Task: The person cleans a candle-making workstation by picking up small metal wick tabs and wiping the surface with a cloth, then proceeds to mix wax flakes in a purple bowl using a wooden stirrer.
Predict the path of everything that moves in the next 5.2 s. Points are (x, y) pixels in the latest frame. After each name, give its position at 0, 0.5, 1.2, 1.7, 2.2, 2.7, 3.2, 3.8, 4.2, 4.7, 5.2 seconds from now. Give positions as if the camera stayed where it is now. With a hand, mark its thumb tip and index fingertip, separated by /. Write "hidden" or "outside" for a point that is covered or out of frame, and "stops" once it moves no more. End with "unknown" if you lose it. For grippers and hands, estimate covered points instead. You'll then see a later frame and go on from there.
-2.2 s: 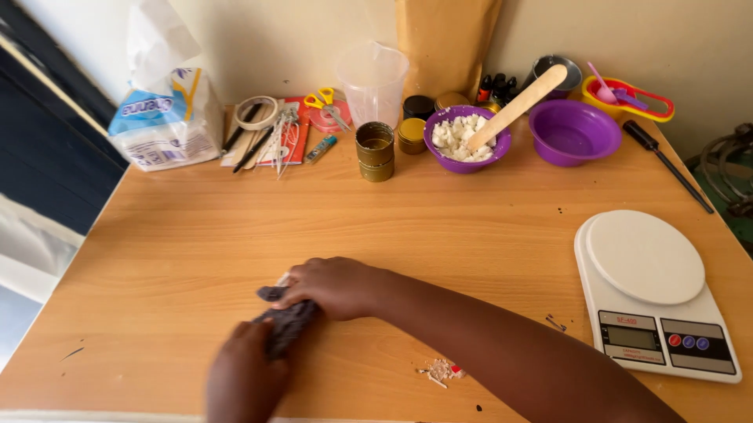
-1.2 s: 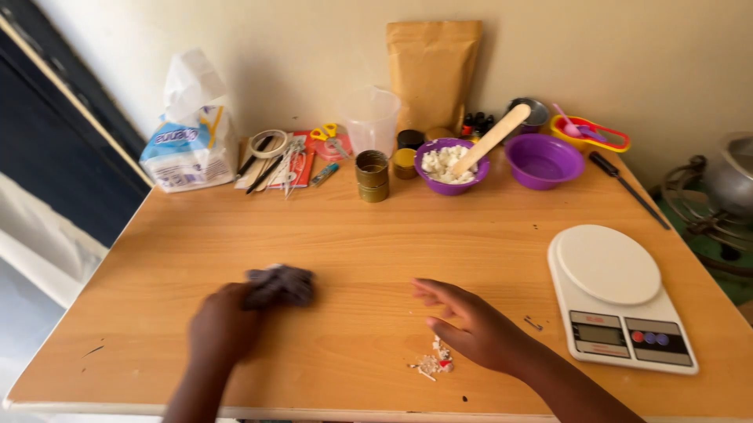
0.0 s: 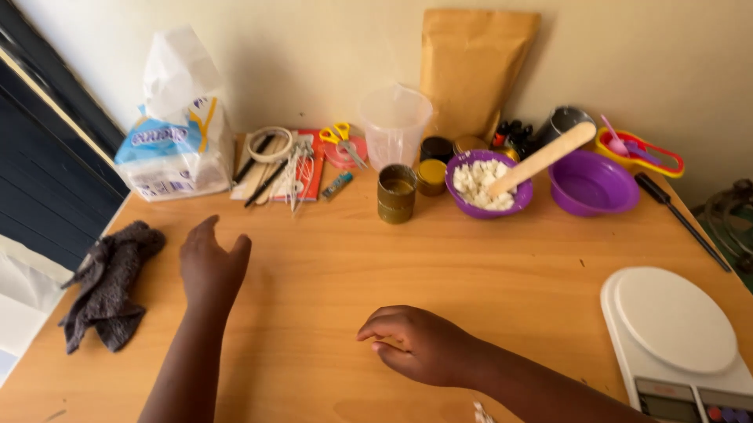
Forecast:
white paper tissue: (181, 71) (181, 71) (330, 198) (455, 306) (493, 334) (489, 330) (490, 334) (489, 311) (480, 285) (565, 334) (506, 328)
left hand: (238, 238)/(213, 217) (205, 132)/(166, 114) (303, 192)/(301, 182) (374, 290)/(378, 270) (395, 263)/(392, 273) (417, 304)/(409, 271) (376, 293)/(375, 287) (400, 270)/(403, 258) (448, 307)/(460, 282) (382, 271)/(393, 273) (387, 270)/(398, 274)
right hand: (376, 343)/(359, 341) (257, 186)/(258, 189) (370, 189)/(346, 201) (534, 320)/(542, 305) (627, 243)/(600, 246) (566, 293)/(560, 279) (594, 347)/(573, 329) (580, 272)/(570, 254) (499, 290)/(509, 239) (552, 404)/(524, 345) (498, 378)/(461, 350)

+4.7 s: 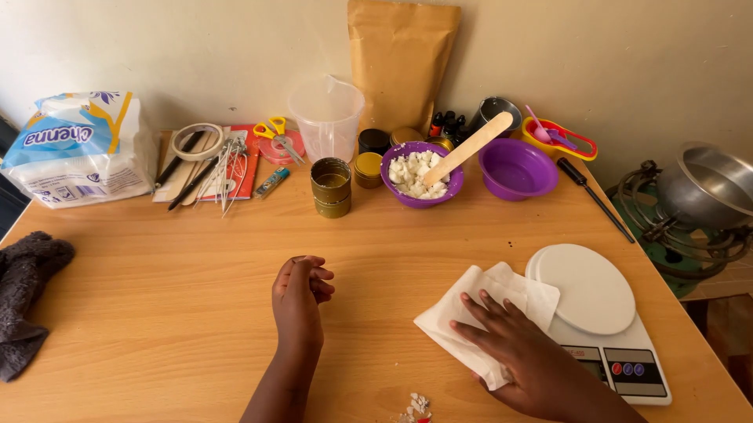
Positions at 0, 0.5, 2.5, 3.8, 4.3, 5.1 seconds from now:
white paper tissue: (488, 311) (426, 311) outside (481, 380) outside (430, 422)
left hand: (309, 264)/(322, 266) (315, 263)/(328, 266) (321, 264)/(331, 265) (456, 370)/(463, 371) (456, 398)/(455, 414) outside
right hand: (479, 379)/(452, 325) (422, 361)/(388, 337) outside (469, 367)/(463, 354) outside/(476, 410) outside

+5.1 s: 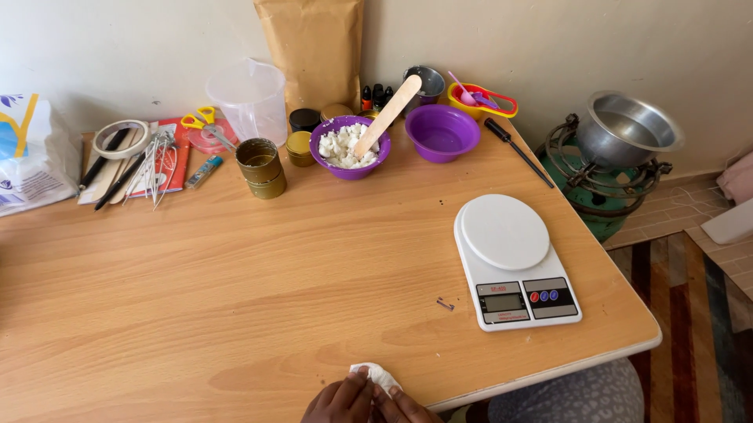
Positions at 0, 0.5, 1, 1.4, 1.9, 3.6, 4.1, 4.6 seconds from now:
white paper tissue: (376, 378) (379, 379) (386, 392) (386, 356) (385, 349) (373, 312) (391, 378) (421, 376)
left hand: (368, 390)/(373, 382) (371, 404)/(358, 394) unknown
right hand: (375, 410)/(370, 400) (378, 406)/(359, 392) (386, 420)/(377, 421) (392, 365)/(384, 344) (394, 349)/(381, 331) (382, 331)/(377, 302) (394, 417)/(383, 393) (418, 378)/(416, 367)

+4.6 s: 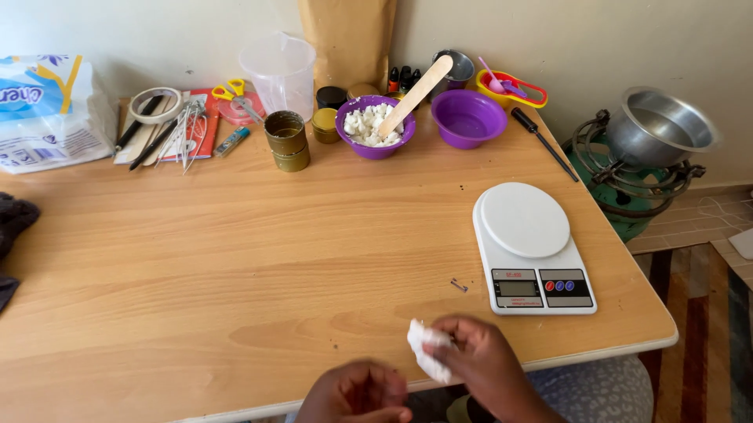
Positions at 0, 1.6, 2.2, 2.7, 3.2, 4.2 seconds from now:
white paper tissue: (429, 350) (408, 328) (105, 319) (17, 317) outside hidden

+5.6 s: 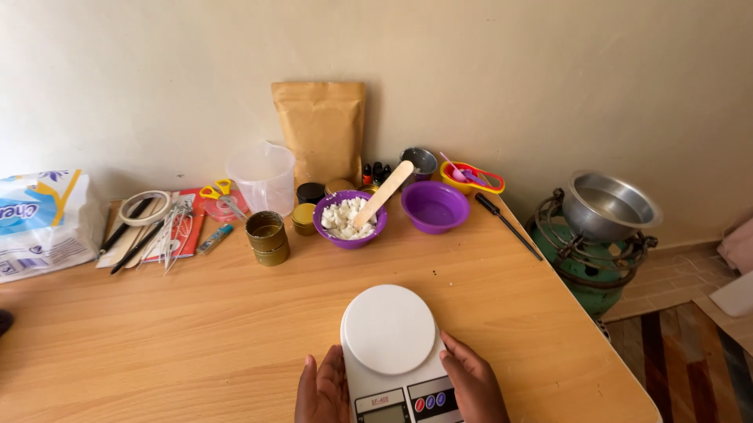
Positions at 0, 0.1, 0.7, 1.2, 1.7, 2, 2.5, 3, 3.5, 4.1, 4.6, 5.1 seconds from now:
white digital kitchen scale: (397, 358) (398, 358) (508, 323) stops
purple bowl of wax flakes: (349, 220) (349, 220) (349, 220) (349, 220) (347, 217) (349, 221) (362, 293) (370, 341) (358, 301) (363, 320) (369, 317) (359, 309)
flat wooden stirrer: (384, 194) (384, 194) (384, 194) (384, 194) (383, 194) (385, 197) (409, 260) (421, 302) (404, 263) (413, 262) (381, 281) (401, 274)
left hand: (308, 358)/(344, 346) (312, 357)/(347, 345) (433, 312)/(450, 308) (279, 248)/(283, 242) (311, 225)/(311, 221) (319, 231)/(319, 226) (323, 300)/(321, 294) (328, 370)/(324, 359) (301, 279)/(328, 276) (315, 286)/(324, 278) (332, 303)/(331, 278) (300, 281)/(333, 270)
right hand: (445, 354)/(443, 333) (447, 354)/(446, 333) (550, 316)/(546, 303) (477, 258)/(466, 249) (383, 224)/(386, 220) (380, 228)/(382, 221) (403, 297)/(404, 283) (420, 343)/(416, 325) (403, 299)/(406, 280) (405, 247)/(404, 260) (375, 280)/(381, 265) (444, 238)/(423, 256)

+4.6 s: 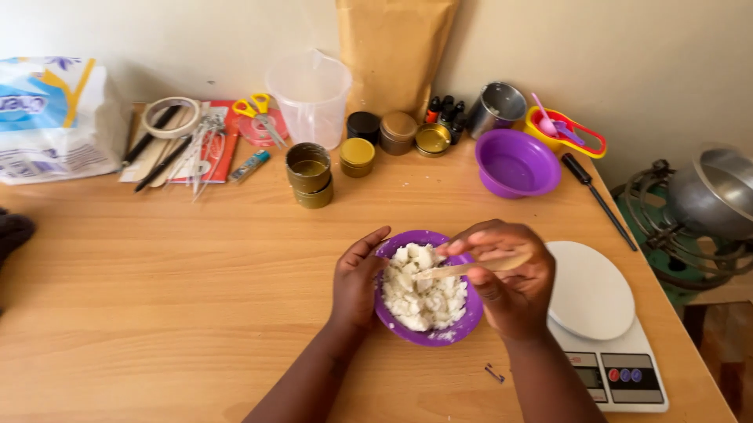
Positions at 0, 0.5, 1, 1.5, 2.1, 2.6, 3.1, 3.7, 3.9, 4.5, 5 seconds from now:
flat wooden stirrer: (473, 267) (495, 258) (468, 267) (472, 267) (476, 269) (488, 271) (485, 303) (506, 278) (513, 275) (524, 277) (510, 286)
left hand: (384, 264)/(385, 233) (356, 239)/(392, 228) (338, 239)/(395, 228) (339, 238)/(396, 228) (340, 241)/(390, 225) (343, 240)/(395, 227) (372, 252)/(400, 231) (380, 255)/(396, 230) (379, 253)/(393, 230) (382, 250)/(400, 233) (385, 249)/(402, 235)
right hand: (471, 268)/(476, 245) (589, 229)/(543, 246) (547, 248)/(513, 261) (547, 251)/(511, 262) (548, 262)/(512, 268) (560, 253)/(526, 267) (535, 287)/(497, 306) (576, 237)/(527, 269) (582, 234)/(536, 267) (619, 263)/(558, 284) (580, 262)/(534, 290)

